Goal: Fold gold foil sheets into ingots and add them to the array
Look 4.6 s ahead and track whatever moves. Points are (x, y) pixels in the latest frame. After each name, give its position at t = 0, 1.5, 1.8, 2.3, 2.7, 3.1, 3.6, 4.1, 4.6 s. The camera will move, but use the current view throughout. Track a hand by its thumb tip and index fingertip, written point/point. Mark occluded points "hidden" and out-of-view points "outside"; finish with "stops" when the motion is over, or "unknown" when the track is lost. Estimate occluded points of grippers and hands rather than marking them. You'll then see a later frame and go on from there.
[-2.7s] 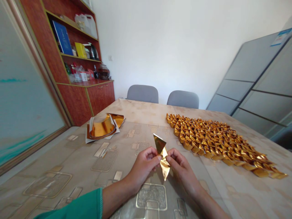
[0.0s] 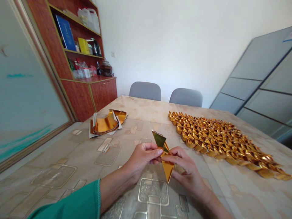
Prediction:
folded gold foil ingot: (164, 154) (166, 150) (166, 150) (163, 147) (164, 148) (166, 148) (166, 148) (167, 149) (167, 151)
left hand: (166, 151)/(162, 153) (169, 156)/(168, 159) (169, 156)/(169, 159) (165, 149)/(164, 153) (166, 150)/(165, 155) (168, 152)/(168, 156) (167, 152)/(168, 157) (168, 155)/(169, 159) (170, 156)/(170, 160)
right hand: (166, 167)/(162, 159) (169, 157)/(174, 163) (169, 158)/(172, 163) (169, 160)/(166, 160) (166, 163)/(163, 164) (169, 159)/(170, 167) (170, 159)/(173, 163) (171, 156)/(174, 163) (166, 159)/(170, 166)

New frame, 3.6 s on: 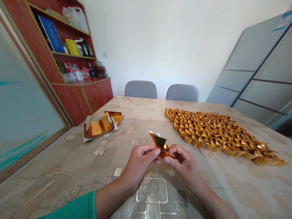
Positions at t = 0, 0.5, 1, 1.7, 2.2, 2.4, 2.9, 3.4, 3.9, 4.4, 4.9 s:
left hand: (162, 150)/(164, 154) (164, 152)/(165, 157) (165, 153)/(166, 157) (163, 150)/(163, 150) (164, 152)/(165, 150) (165, 153)/(164, 151) (164, 151)/(163, 152) (163, 152)/(163, 152) (162, 150)/(161, 152) (160, 147)/(159, 148) (154, 148)/(159, 147)
right hand: (166, 157)/(170, 160) (167, 153)/(170, 160) (162, 157)/(167, 163) (166, 155)/(169, 152) (165, 154)/(170, 151) (165, 155)/(171, 152) (169, 150)/(170, 150) (161, 157)/(166, 163) (165, 151)/(169, 165) (164, 152)/(170, 163) (167, 149)/(172, 161)

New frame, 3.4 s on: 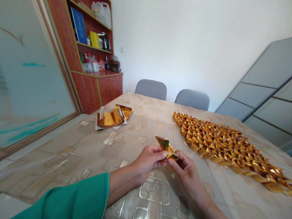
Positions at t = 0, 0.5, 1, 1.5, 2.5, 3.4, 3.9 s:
folded gold foil ingot: (167, 149) (165, 148) (167, 147) (169, 148) (169, 157) (170, 163) (170, 158)
left hand: (172, 154)/(170, 155) (171, 152)/(168, 154) (170, 149)/(167, 150) (162, 149)/(167, 149) (169, 150)/(165, 152) (170, 157)/(165, 156) (173, 160)/(165, 158)
right hand: (169, 159)/(172, 166) (174, 154)/(175, 168) (173, 154)/(177, 167) (176, 153)/(178, 165) (170, 156)/(173, 162) (170, 168)/(168, 166) (172, 168)/(172, 172)

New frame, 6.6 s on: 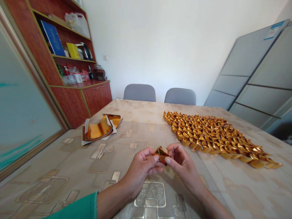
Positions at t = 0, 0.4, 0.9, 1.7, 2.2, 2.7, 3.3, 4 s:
left hand: (162, 155)/(159, 156) (162, 155)/(159, 156) (162, 157)/(160, 157) (162, 156)/(158, 157) (164, 159)/(159, 158) (164, 161)/(159, 156) (158, 152)/(155, 154) (159, 151)/(157, 152)
right hand: (166, 157)/(168, 155) (165, 156)/(168, 161) (163, 157)/(167, 162) (163, 158)/(165, 166) (162, 158)/(165, 168) (163, 155)/(164, 165) (163, 156)/(167, 165) (164, 153)/(168, 164)

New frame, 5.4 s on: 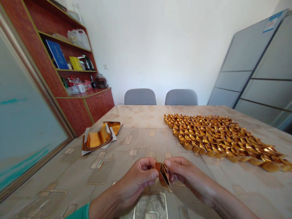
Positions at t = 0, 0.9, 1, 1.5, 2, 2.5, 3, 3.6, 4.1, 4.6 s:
folded gold foil ingot: (163, 174) (159, 173) (162, 172) (161, 169) (160, 169) (156, 169) (156, 170) (157, 158) (158, 163) (155, 168)
right hand: (164, 162)/(166, 179) (164, 162)/(162, 173) (163, 162)/(163, 171) (164, 164)/(167, 171) (165, 163)/(167, 168) (161, 163)/(161, 168) (161, 164)/(163, 171) (164, 159)/(165, 165) (163, 160)/(162, 163) (160, 165)/(160, 166)

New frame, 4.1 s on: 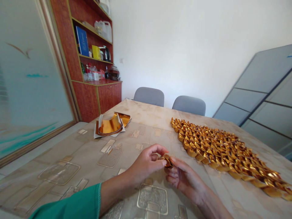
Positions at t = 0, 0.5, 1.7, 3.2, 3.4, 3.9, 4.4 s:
folded gold foil ingot: (167, 161) (164, 164) (165, 165) (169, 159) (190, 164) outside outside
left hand: (168, 164)/(168, 156) (168, 165)/(165, 156) (166, 164)/(164, 159) (165, 155)/(163, 157) (162, 153)/(160, 151) (162, 159)/(161, 154) (161, 156)/(160, 152)
right hand: (172, 159)/(169, 162) (170, 163)/(168, 164) (169, 164)/(167, 165) (167, 165)/(167, 156) (188, 166)/(189, 156) outside outside/(291, 196)

